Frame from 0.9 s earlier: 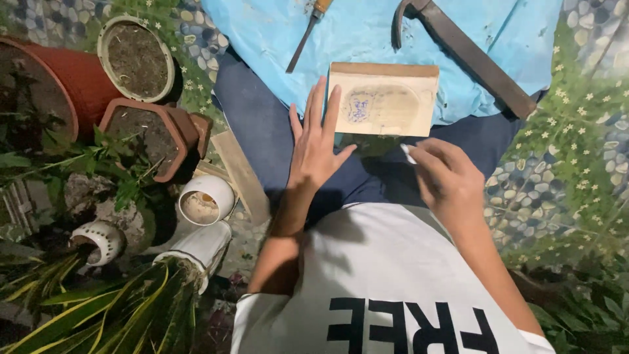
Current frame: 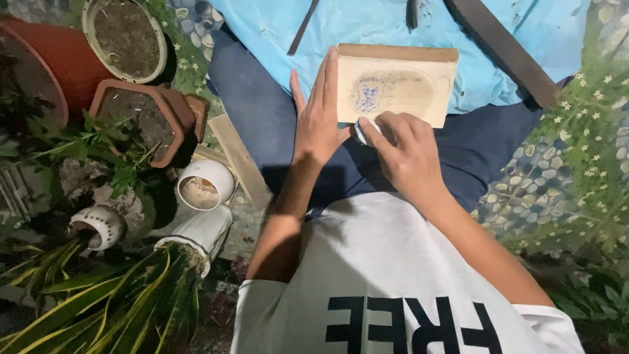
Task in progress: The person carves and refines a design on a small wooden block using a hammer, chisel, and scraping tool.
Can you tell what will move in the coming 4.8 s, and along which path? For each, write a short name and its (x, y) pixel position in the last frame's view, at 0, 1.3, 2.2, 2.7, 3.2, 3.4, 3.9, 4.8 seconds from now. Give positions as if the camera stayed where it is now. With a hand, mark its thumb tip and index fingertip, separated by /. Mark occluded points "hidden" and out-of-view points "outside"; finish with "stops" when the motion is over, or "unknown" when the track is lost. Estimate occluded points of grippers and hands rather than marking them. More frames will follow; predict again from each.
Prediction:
small folded white sandpaper: (366, 132) (340, 124) (337, 116) (347, 129) (349, 113) (356, 126) (341, 122) (353, 119)
left hand: (366, 119)/(333, 59) (335, 83)/(335, 45) (337, 76)/(346, 46) (343, 76)/(347, 46) (331, 86)/(343, 33) (335, 89)/(341, 37) (335, 84)/(342, 40) (344, 77)/(351, 34)
right hand: (383, 125)/(362, 119) (360, 120)/(331, 112) (353, 128)/(328, 105) (357, 128)/(333, 112) (363, 127)/(338, 106) (368, 141)/(344, 114) (362, 128)/(334, 108) (336, 117)/(342, 99)

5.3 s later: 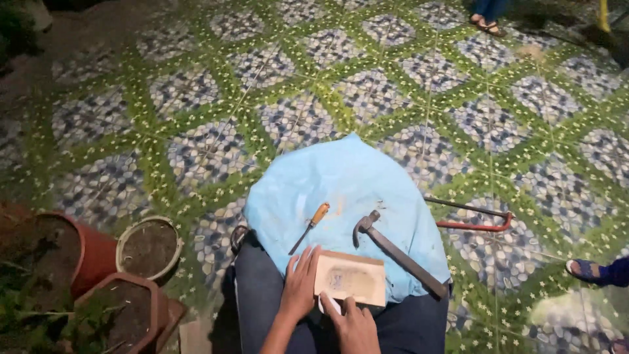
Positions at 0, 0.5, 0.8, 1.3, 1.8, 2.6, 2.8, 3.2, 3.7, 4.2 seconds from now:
left hand: (315, 281)/(319, 250) (313, 278)/(321, 249) (318, 276)/(320, 250) (309, 287)/(316, 250) (313, 284)/(317, 251) (310, 284)/(317, 250) (311, 280)/(317, 249) (311, 287)/(317, 251) (312, 285)/(318, 249) (337, 298)/(318, 251)
right hand: (336, 317)/(323, 295) (331, 320)/(320, 288) (331, 321)/(322, 292) (329, 322)/(315, 288) (339, 331)/(322, 297) (334, 324)/(318, 291) (337, 330)/(321, 294) (339, 332)/(324, 298) (337, 325)/(321, 290) (355, 335)/(335, 301)

